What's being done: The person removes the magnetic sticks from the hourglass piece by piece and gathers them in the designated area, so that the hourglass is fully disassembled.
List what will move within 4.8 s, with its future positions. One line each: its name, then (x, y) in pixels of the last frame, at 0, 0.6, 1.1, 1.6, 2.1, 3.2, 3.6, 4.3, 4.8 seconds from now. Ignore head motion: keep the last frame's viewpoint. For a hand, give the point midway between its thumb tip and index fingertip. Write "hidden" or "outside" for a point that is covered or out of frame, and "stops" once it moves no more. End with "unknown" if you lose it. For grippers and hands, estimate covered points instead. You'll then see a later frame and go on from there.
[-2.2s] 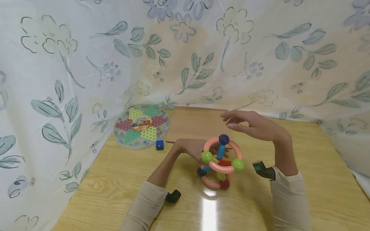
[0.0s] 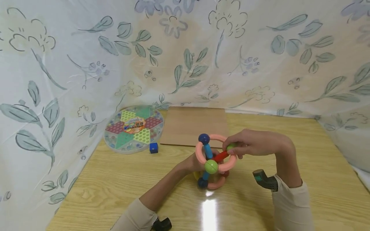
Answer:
green magnetic ball: (231, 148) (231, 149) (231, 148) (231, 148) (232, 149) (240, 145) (240, 148) (242, 143) (252, 121)
right hand: (229, 156) (229, 156) (227, 155) (227, 156) (230, 157) (239, 153) (238, 156) (239, 152) (247, 127)

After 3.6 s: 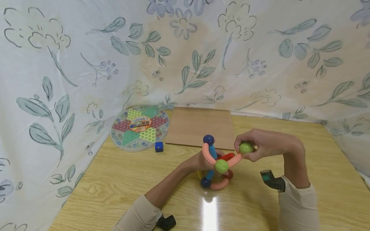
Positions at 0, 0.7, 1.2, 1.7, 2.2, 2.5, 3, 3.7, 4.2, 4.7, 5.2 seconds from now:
green magnetic ball: (246, 148) (249, 144) (262, 121) (265, 111) (260, 119) (257, 118) stops
right hand: (244, 157) (245, 152) (254, 128) (262, 112) (261, 118) (258, 118) (259, 115) (260, 116) stops

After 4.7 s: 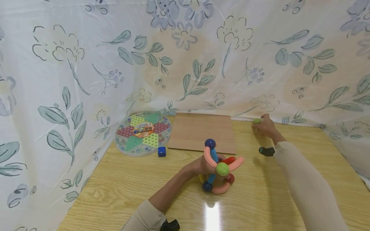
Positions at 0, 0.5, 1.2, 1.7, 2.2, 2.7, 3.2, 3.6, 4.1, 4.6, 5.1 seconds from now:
curved pink magnetic stick: hidden hidden hidden hidden hidden hidden hidden (217, 146) (220, 141) (222, 139) (240, 124)
right hand: (260, 122) (259, 123) (258, 123) (259, 124) (262, 122) (251, 116) (217, 141) (216, 149) (219, 145) (219, 142) (242, 126)

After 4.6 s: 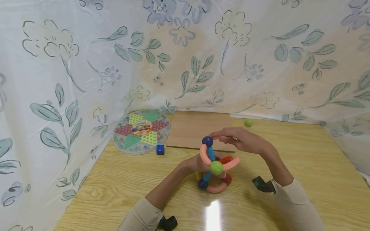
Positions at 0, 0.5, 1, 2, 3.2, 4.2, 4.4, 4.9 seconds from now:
curved pink magnetic stick: (220, 137) (239, 122) (255, 126) (248, 135) hidden (248, 135) stops
right hand: (218, 140) (241, 124) (258, 129) (252, 140) (236, 149) (234, 170) stops

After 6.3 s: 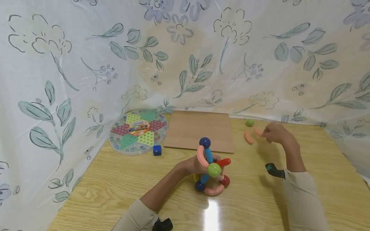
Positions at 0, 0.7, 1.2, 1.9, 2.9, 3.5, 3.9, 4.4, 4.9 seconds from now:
curved pink magnetic stick: (260, 133) (252, 135) (251, 134) (252, 134) (251, 137) (248, 136) stops
right hand: (266, 138) (258, 137) (254, 140) (253, 139) (255, 136) (218, 126) (200, 146) (202, 152) (204, 151)

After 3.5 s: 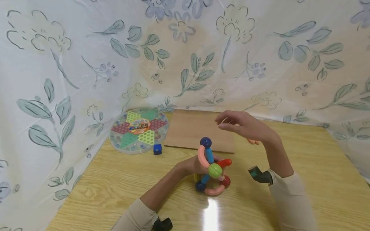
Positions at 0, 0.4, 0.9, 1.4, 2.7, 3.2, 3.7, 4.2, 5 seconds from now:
dark blue magnetic ball: (205, 142) (205, 141) (209, 142) hidden (214, 145) (223, 126) (270, 102) (263, 120) (258, 123)
left hand: (224, 176) (223, 173) (222, 173) (223, 172) (223, 168) (224, 171) stops
right hand: (220, 126) (202, 146) (203, 152) (206, 151) (211, 154) (219, 131) (266, 102) (264, 120) (261, 122)

